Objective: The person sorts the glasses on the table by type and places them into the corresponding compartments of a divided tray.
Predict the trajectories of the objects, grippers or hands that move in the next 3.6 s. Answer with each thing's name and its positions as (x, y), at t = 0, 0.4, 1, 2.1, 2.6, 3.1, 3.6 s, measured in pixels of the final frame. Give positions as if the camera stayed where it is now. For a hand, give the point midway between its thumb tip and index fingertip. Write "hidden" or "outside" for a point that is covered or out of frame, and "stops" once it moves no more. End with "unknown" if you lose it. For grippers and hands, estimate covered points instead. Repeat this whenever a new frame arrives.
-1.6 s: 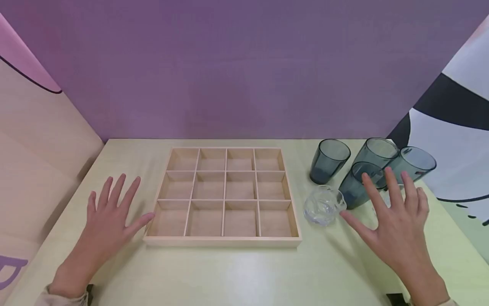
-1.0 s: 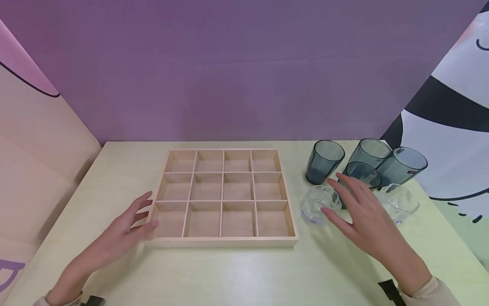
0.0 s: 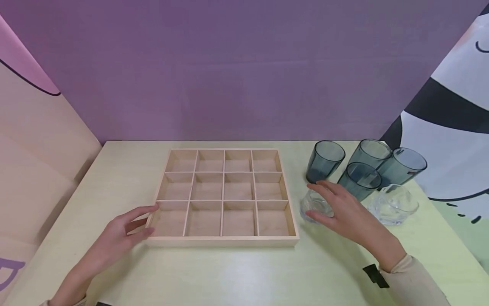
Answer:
short clear glass: (318, 207) (319, 207) (318, 207) (319, 203) (313, 188) (301, 176) (291, 170)
right hand: (314, 197) (315, 198) (316, 198) (316, 194) (310, 182) (299, 169) (291, 161)

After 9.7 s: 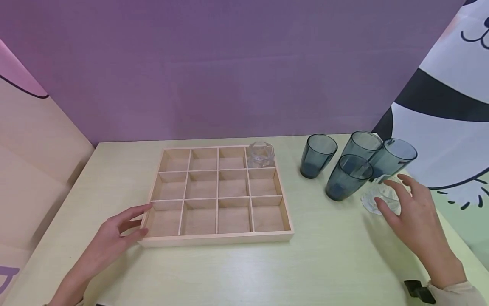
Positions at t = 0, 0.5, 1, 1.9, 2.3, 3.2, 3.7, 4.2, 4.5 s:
short clear glass: (384, 196) (384, 195) (383, 195) (382, 195) (382, 195) (395, 197) (396, 198) (391, 196) (384, 194)
right hand: (386, 191) (390, 184) (384, 181) (380, 182) (380, 182) (394, 183) (396, 183) (391, 182) (383, 181)

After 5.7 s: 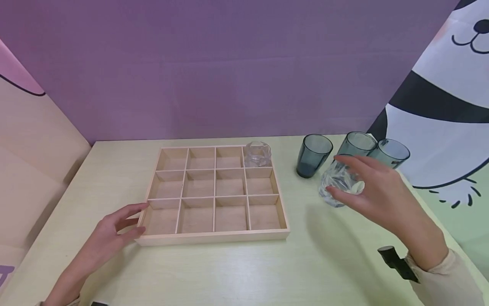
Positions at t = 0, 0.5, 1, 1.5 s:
short clear glass: (339, 184) (310, 182) (282, 175) (260, 166)
right hand: (338, 175) (308, 173) (279, 165) (261, 157)

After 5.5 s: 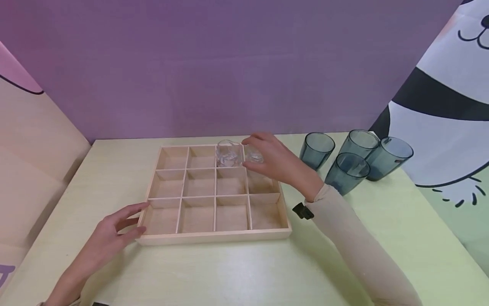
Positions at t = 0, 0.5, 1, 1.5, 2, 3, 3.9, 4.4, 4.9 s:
tall blue-gray glass: (346, 174) (346, 174) (346, 174) (346, 174) (346, 174) (342, 175) (339, 177) (335, 180) (330, 180)
right hand: (252, 155) (269, 164) (301, 161) (333, 153) (343, 153) (338, 162) (334, 165) (331, 168) (325, 168)

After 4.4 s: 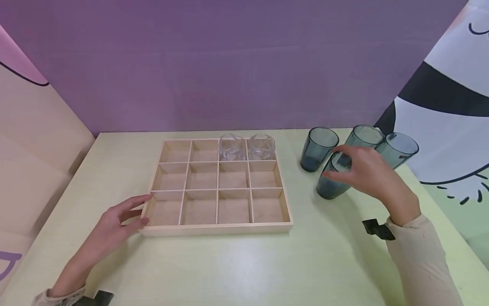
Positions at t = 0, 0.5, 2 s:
tall blue-gray glass: (338, 175) (333, 174) (304, 164)
right hand: (334, 163) (328, 163) (299, 155)

